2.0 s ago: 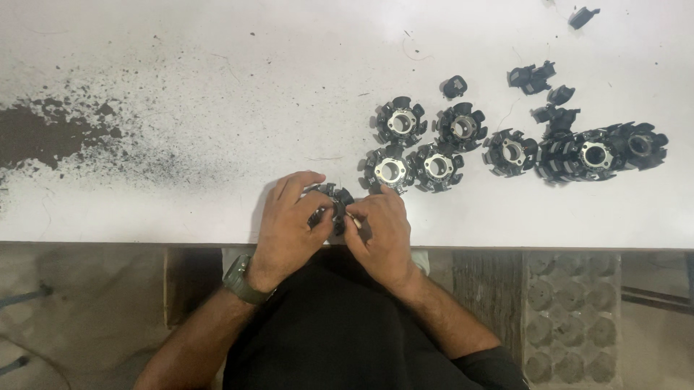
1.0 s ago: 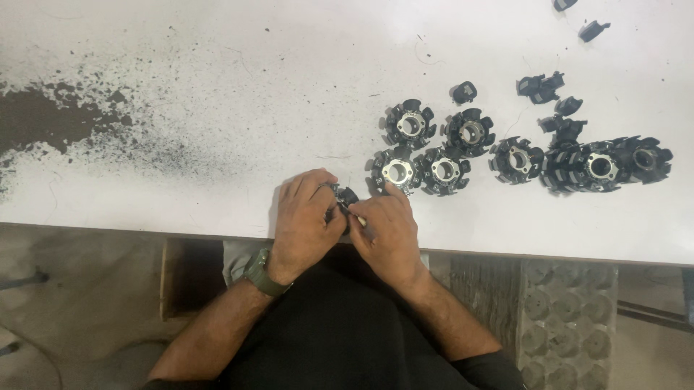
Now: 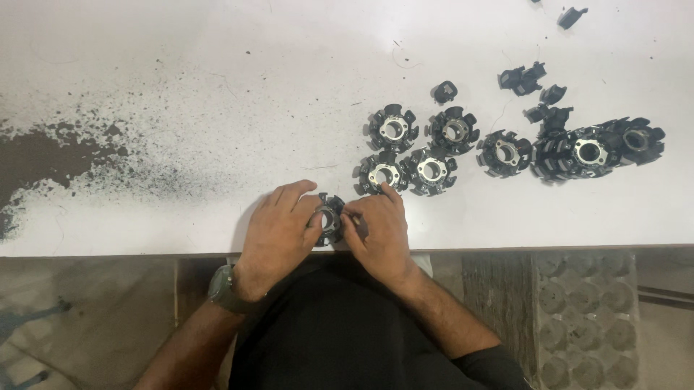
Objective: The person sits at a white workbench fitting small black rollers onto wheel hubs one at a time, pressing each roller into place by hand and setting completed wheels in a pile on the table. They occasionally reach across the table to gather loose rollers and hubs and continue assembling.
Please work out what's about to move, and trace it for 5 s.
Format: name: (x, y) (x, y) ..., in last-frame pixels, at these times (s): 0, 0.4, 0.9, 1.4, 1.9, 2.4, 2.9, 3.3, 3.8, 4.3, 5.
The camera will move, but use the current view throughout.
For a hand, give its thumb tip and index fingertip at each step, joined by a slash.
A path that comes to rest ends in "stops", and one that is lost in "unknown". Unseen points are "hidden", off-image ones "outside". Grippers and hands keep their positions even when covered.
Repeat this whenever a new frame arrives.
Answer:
black toothed wheel hub with metal centre: (325, 220) (323, 219) (329, 224) (331, 224) (328, 232) (322, 234) (326, 237) (324, 236) (322, 238) (320, 234) (341, 224)
small blade with taped grip: (354, 220) (354, 219) (356, 229) (360, 224) (355, 228) (353, 229) (348, 242) (346, 241) hidden hidden (497, 213)
left hand: (317, 216)/(315, 206) (316, 218)/(318, 208) (321, 218)/(317, 204) (332, 231)/(321, 211) (319, 230)/(316, 219) (315, 232)/(318, 218) (317, 227)/(317, 216) (310, 233)/(309, 225) (311, 236)/(309, 228) (301, 235)/(299, 228) (358, 253)/(355, 197)
right hand: (346, 218)/(348, 210) (346, 219)/(347, 209) (349, 226)/(353, 218) (351, 220)/(353, 214) (348, 225)/(350, 219) (346, 228)/(346, 221) (340, 243)/(341, 234) (338, 241)/(339, 232) (331, 245)/(331, 235) (330, 241)/(328, 230) (499, 213)/(509, 209)

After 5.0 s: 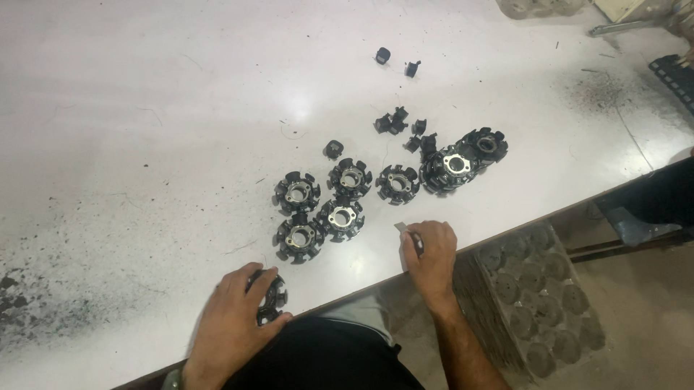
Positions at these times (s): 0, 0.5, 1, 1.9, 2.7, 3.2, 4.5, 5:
black toothed wheel hub with metal centre: (266, 296) (309, 242) (297, 245) (300, 172) (381, 169) (477, 165) (548, 103) (548, 103)
black toothed wheel hub with metal centre: (340, 219) (346, 223) (403, 175) (355, 164) (438, 197) (516, 171) (582, 132) (581, 107)
tall stack of black wheel hubs: (448, 169) (448, 169) (448, 169) (448, 169) (448, 169) (493, 124) (520, 74) (520, 74)
left hand: (290, 318)/(273, 266) (333, 260)/(322, 215) (324, 262)/(307, 214) (327, 200)/(308, 148) (405, 196)/(404, 139) (483, 176)/(500, 127) unknown
right hand: (404, 236)/(410, 230) (341, 251)/(348, 228) (392, 192)/(406, 176) (346, 191)/(362, 171) (428, 213)/(454, 190) (490, 188)/(539, 153) (540, 118)/(614, 102) (544, 73)/(605, 43)

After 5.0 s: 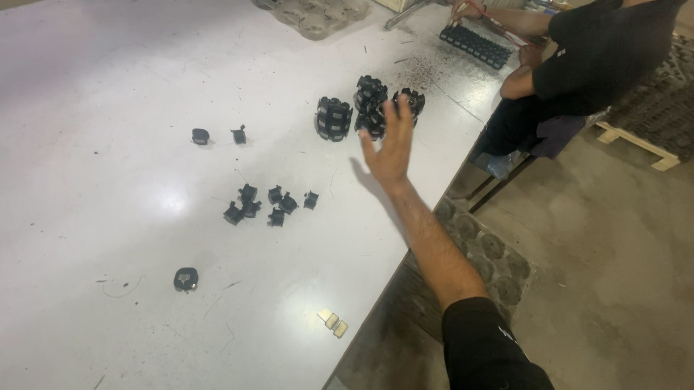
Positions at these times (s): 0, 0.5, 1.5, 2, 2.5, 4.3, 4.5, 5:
small blade with taped grip: (333, 323) (333, 323) (333, 323) (333, 323) (333, 323) (48, 342) outside (226, 354)
small black roller: (185, 280) (185, 280) (166, 286) hidden hidden hidden hidden hidden
bunch of small black rollers: (266, 205) (266, 205) (196, 239) (216, 158) (235, 155) stops
right hand: (347, 117)/(380, 76) (296, 120)/(301, 95) (119, 330)/(125, 260) (124, 193)/(131, 160) (327, 306)/(341, 286) outside outside (200, 388)/(206, 361)

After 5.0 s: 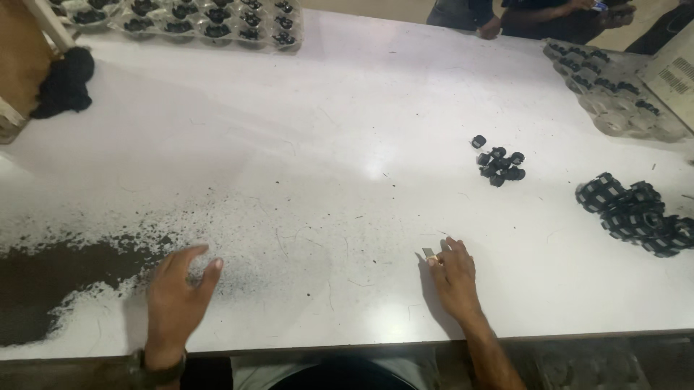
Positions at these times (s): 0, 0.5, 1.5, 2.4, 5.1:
small blade with taped grip: (432, 259) (427, 292) hidden (402, 290) (410, 278)
black toothed wheel hub with metal centre: hidden hidden (135, 255) (248, 231) hidden
left hand: (223, 256)/(207, 243) (136, 130)/(80, 129) (316, 357)/(332, 313) (266, 262)/(233, 198) (337, 251)/(329, 230)
right hand: (432, 254)/(436, 247) (420, 271)/(419, 273) unknown

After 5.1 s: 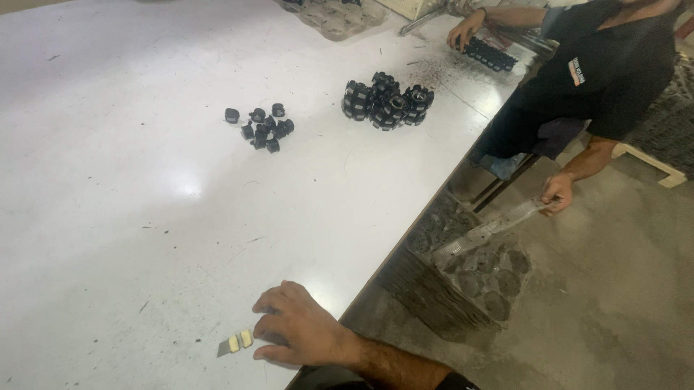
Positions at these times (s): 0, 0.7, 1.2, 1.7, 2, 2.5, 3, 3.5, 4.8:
small blade with taped grip: (235, 342) (241, 331) (241, 343) (245, 361) (238, 379) outside outside outside outside
left hand: (146, 370)/(116, 356) outside unknown
right hand: (260, 359)/(264, 337) (239, 353)/(241, 323) (243, 358)/(241, 327) (251, 366)/(251, 356) (242, 388)/(238, 371) outside outside outside outside

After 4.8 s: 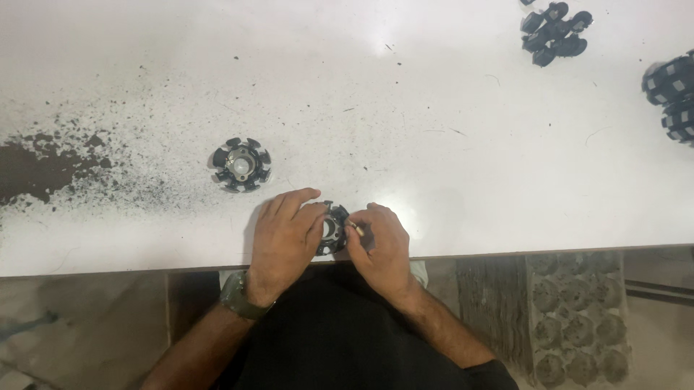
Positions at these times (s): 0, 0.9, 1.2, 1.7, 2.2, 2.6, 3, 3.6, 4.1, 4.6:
small blade with taped grip: (356, 229) (350, 238) (352, 236) (355, 241) (353, 239) (348, 239) (368, 232) (458, 181) (345, 237) (340, 235)
black toothed wheel hub with metal centre: (326, 227) (333, 233) (332, 233) (335, 232) (333, 231) (331, 233) (350, 228) (443, 180) stops
black toothed wheel hub with metal centre: (241, 165) (241, 165) (241, 165) (241, 165) (241, 165) (241, 165) (231, 169) (318, 235) (318, 230) (316, 228)
left hand: (322, 218)/(321, 207) (322, 220)/(318, 214) (316, 227)/(314, 224) (327, 228)/(324, 215) (320, 225)/(317, 216) (317, 229)/(313, 223) (274, 187)/(247, 171) (308, 257)/(338, 194) (318, 232)/(315, 223) (325, 234)/(320, 226)
right hand: (350, 226)/(354, 217) (342, 237)/(344, 227) (343, 235)/(346, 226) (346, 237)/(351, 229) (344, 236)/(347, 227) (340, 237)/(342, 226) (361, 228)/(364, 221) (453, 181)/(463, 173) (339, 239)/(340, 227) (333, 235)/(334, 224)

